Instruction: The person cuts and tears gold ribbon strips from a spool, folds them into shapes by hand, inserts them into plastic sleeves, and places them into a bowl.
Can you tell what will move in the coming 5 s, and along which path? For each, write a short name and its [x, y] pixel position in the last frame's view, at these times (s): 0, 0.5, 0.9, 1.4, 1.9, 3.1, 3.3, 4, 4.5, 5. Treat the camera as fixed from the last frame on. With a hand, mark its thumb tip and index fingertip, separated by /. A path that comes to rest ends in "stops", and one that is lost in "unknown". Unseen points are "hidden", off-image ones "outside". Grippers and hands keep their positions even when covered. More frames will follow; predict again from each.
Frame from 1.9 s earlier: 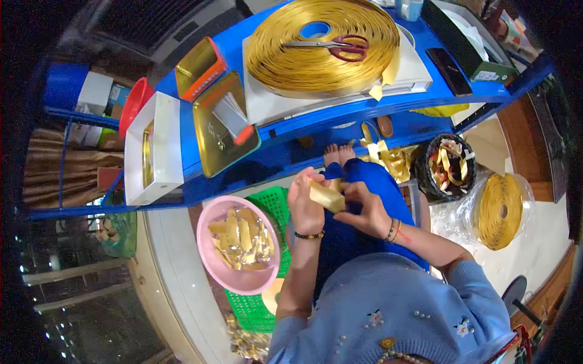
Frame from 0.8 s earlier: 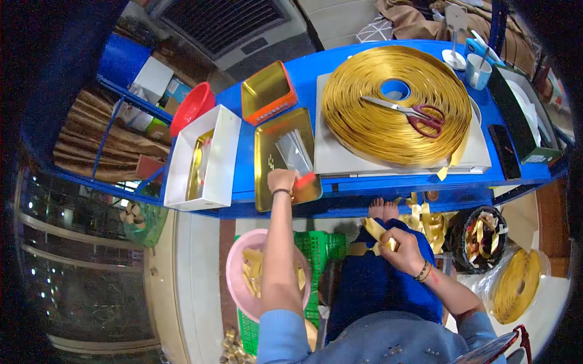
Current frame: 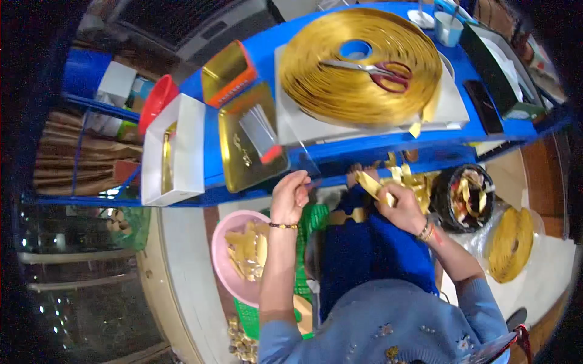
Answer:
folded gold ribbon bundle: [374, 187] [378, 204] [375, 200] [374, 195] [376, 187] [354, 196] [355, 195] [355, 197] [356, 200] [358, 200]
clear plastic sleeve: [307, 166] [340, 170] [352, 174] [358, 177] [358, 165] [340, 185] [341, 181] [342, 181] [347, 184] [351, 186]
left hand: [300, 172]/[302, 173] [345, 181]/[347, 187] [360, 188]/[360, 184] [360, 192]/[356, 182] [374, 199]/[365, 185] [349, 183]/[360, 181] [349, 182]/[359, 180] [344, 183]/[357, 182] [342, 183]/[359, 186] [341, 183]/[359, 187]
right hand: [379, 201]/[381, 199] [391, 222]/[392, 216] [387, 217]/[389, 212] [386, 210]/[388, 206] [389, 206]/[390, 201] [374, 218]/[373, 210] [374, 220]/[372, 212] [375, 223]/[373, 208] [379, 225]/[374, 216] [379, 228]/[371, 216]

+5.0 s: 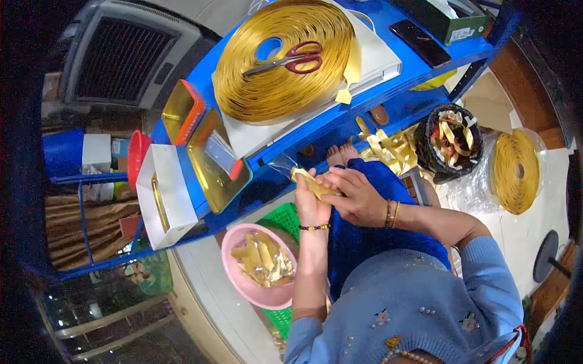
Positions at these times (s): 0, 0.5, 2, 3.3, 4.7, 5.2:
folded gold ribbon bundle: [312, 184] [316, 184] [322, 191] [309, 190] [341, 172] [356, 172]
clear plastic sleeve: [299, 174] [306, 179] [319, 189] [309, 190] [341, 172] [358, 174]
left hand: [295, 174]/[313, 171] [302, 174]/[319, 173] [316, 179]/[328, 177] [310, 183]/[319, 177] [349, 184]/[354, 189] [362, 184]/[366, 187]
right hand: [340, 204]/[324, 195] [345, 201]/[327, 186] [343, 206]/[334, 193] [344, 205]/[330, 198] [370, 215]/[369, 209] [474, 157]/[475, 151]

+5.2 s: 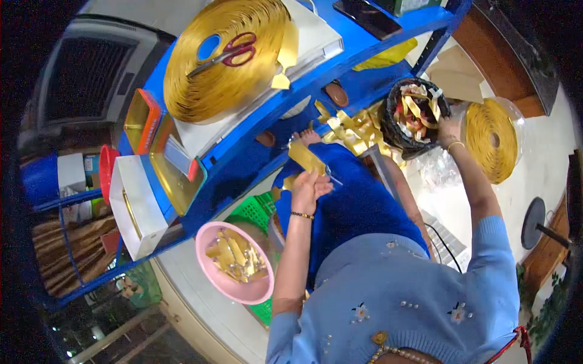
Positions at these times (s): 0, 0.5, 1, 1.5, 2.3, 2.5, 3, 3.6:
folded gold ribbon bundle: [307, 157] [309, 161] [316, 164] [320, 162] [317, 163] [317, 162] [219, 238] [214, 257]
clear plastic sleeve: [309, 159] [310, 162] [316, 164] [320, 162] [317, 163] [317, 162] [219, 238] [214, 257]
long notched gold ribbon strip: [353, 129] [353, 129] [353, 129] [353, 129] [353, 129] [353, 129] [346, 132] [314, 148]
left hand: [315, 169]/[321, 171] [316, 173]/[321, 176] [328, 199]/[331, 186] [325, 186]/[324, 188] [323, 182]/[322, 187] [324, 178]/[318, 182] [236, 251]/[233, 253] [271, 197]/[253, 182]
right hand: [441, 129]/[441, 123] [340, 181]/[335, 177] [347, 184]/[345, 179] [341, 180]/[341, 177] [336, 175]/[348, 172] [335, 174]/[347, 166] [283, 188]/[282, 174] [276, 203]/[279, 192]

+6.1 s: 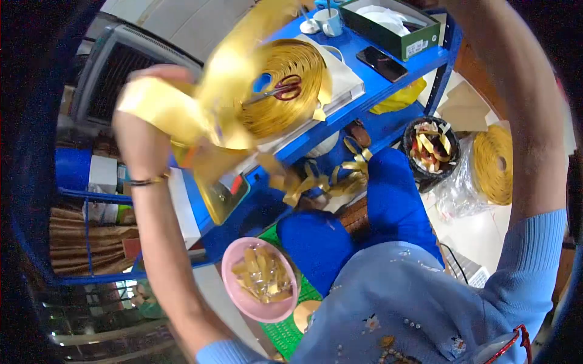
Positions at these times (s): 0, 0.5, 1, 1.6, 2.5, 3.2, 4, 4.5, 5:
long notched gold ribbon strip: hidden hidden hidden [305, 190] [298, 201] [309, 193] [305, 192] [310, 184] [310, 190]

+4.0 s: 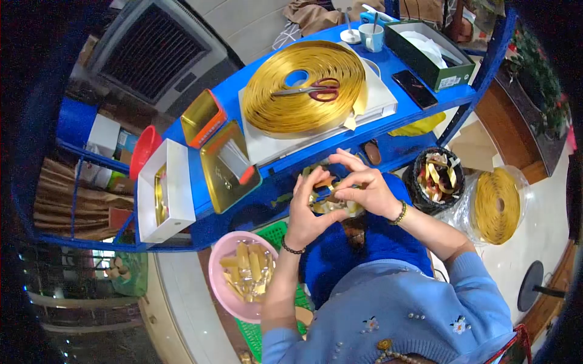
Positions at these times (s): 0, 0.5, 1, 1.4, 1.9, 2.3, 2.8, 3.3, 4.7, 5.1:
long notched gold ribbon strip: [330, 196] [333, 189] [338, 195] [289, 171] [307, 174] [325, 171] [277, 170] [273, 161] [265, 173] [279, 180]
left hand: [346, 215]/[321, 169] [335, 193]/[336, 186] [345, 206]/[340, 173] [294, 153]/[319, 161] [274, 159]/[306, 151] [344, 179]/[342, 159] [275, 150]/[297, 153] [266, 139]/[294, 141] [259, 150]/[279, 151] [251, 164]/[271, 155]
right hand: [339, 199]/[337, 192] [338, 193]/[338, 172] [333, 187]/[322, 156] [342, 212]/[312, 174] [332, 186]/[329, 182] [328, 169]/[325, 166] [341, 210]/[324, 192] [307, 167]/[293, 178] [332, 208]/[317, 199] [338, 205]/[335, 203]

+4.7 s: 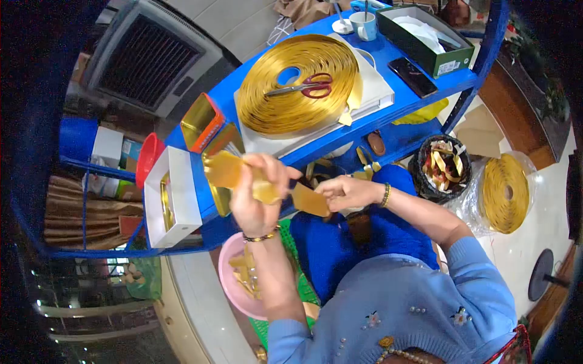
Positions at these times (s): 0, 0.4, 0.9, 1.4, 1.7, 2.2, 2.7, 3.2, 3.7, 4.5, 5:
long notched gold ribbon strip: [255, 182] [273, 185] [309, 172] [259, 191] [293, 175] [310, 172] [308, 175] [320, 184] [343, 208] [338, 226] [340, 226]
left hand: [243, 164]/[262, 163] [244, 172]/[264, 159] [326, 173]/[327, 163] [226, 171]/[243, 163] [275, 180]/[295, 159] [323, 175]/[326, 164] [301, 173]/[316, 165] [328, 187]/[340, 186] [353, 208]/[356, 196] [352, 222]/[357, 220] [347, 216]/[350, 218]
right hand: [327, 210]/[313, 201] [332, 207]/[330, 205] [317, 178]/[305, 157] [338, 214]/[337, 214] [321, 187]/[317, 186] [318, 175]/[310, 160] [336, 165]/[324, 167] [332, 182]/[329, 161] [335, 199]/[327, 180] [332, 217]/[316, 212] [330, 218]/[313, 200]

